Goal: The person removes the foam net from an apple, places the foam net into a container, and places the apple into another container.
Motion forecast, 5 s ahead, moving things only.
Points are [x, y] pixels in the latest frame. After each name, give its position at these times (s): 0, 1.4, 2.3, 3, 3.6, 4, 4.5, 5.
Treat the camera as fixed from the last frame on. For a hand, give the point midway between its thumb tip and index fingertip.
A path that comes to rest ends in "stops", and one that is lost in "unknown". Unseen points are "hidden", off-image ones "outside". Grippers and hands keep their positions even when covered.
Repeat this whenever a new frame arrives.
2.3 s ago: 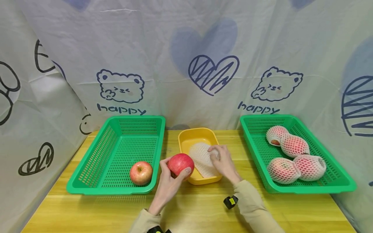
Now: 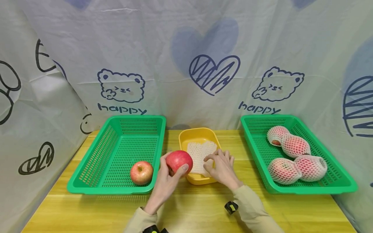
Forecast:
deep red apple: [179, 162] [150, 140] [144, 138] [147, 149] [150, 151] [150, 152] [150, 152] [149, 155]
left hand: [179, 156] [152, 134] [148, 135] [150, 144] [151, 147] [151, 148] [153, 146] [157, 132]
right hand: [202, 161] [206, 161] [208, 162] [206, 163] [206, 164] [206, 164] [207, 164] [219, 155]

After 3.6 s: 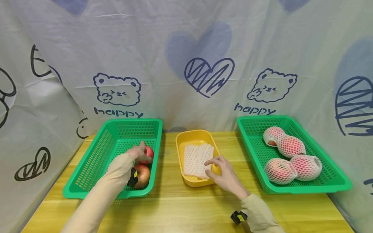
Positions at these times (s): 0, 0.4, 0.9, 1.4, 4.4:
left hand: [148, 149] [148, 151] [149, 149] [154, 135] [188, 172]
right hand: [203, 166] [203, 166] [203, 165] [215, 156] [267, 164]

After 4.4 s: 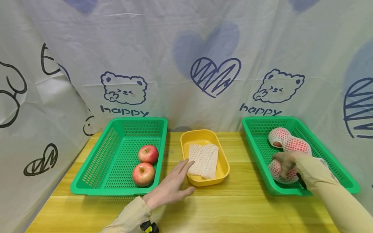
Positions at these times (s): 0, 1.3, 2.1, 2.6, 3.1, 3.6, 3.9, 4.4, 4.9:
large red-yellow apple: [283, 170] [271, 145] [245, 155] [224, 167] [211, 172] [207, 173] [203, 172] [199, 168] [203, 168]
white foam net: [283, 172] [270, 145] [244, 155] [224, 167] [210, 172] [207, 173] [203, 172] [200, 168] [203, 168]
left hand: [193, 171] [196, 170] [200, 162] [197, 159] [197, 159] [198, 161] [198, 162] [191, 160] [194, 168]
right hand: [272, 165] [263, 142] [237, 151] [219, 164] [208, 170] [204, 171] [204, 170] [210, 169] [207, 166]

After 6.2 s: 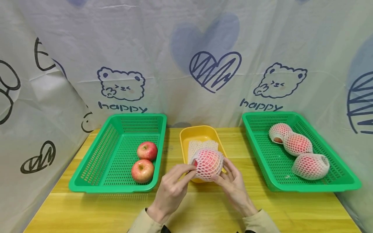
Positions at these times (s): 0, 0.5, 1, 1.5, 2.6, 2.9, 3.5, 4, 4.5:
large red-yellow apple: [208, 164] [203, 169] [199, 175] [197, 177] [196, 181] [194, 180] [193, 179] [190, 178] [185, 174]
white foam net: [208, 164] [204, 170] [201, 176] [201, 177] [200, 181] [200, 180] [203, 177] [208, 174] [212, 167]
left hand: [193, 168] [194, 169] [197, 174] [197, 175] [196, 177] [196, 176] [196, 174] [195, 173] [190, 168]
right hand: [211, 163] [207, 166] [203, 173] [202, 174] [206, 173] [208, 172] [213, 169] [216, 165] [222, 156]

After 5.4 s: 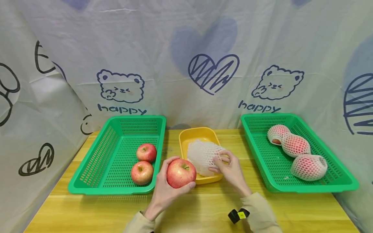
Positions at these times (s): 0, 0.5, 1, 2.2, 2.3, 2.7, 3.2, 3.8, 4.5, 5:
large red-yellow apple: [181, 174] [181, 175] [181, 174] [178, 171] [176, 168] [166, 162] [149, 151] [139, 133] [140, 126] [143, 127]
left hand: [186, 167] [186, 167] [186, 167] [182, 164] [181, 162] [172, 156] [155, 142] [142, 125] [144, 120] [146, 125]
right hand: [212, 156] [207, 157] [205, 162] [209, 160] [210, 161] [211, 163] [212, 165] [212, 168] [214, 171] [213, 173]

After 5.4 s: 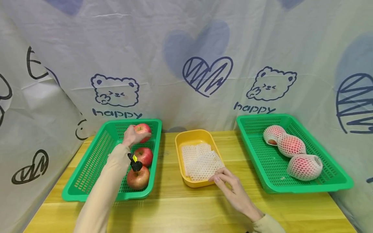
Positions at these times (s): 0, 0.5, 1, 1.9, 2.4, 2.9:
large red-yellow apple: [142, 133] [146, 137] [147, 141] [147, 141] [148, 142] hidden
left hand: [144, 130] [148, 135] [150, 139] [146, 136] [146, 129] [155, 132]
right hand: [210, 176] [210, 178] [210, 177] [212, 176] [229, 164] [253, 147]

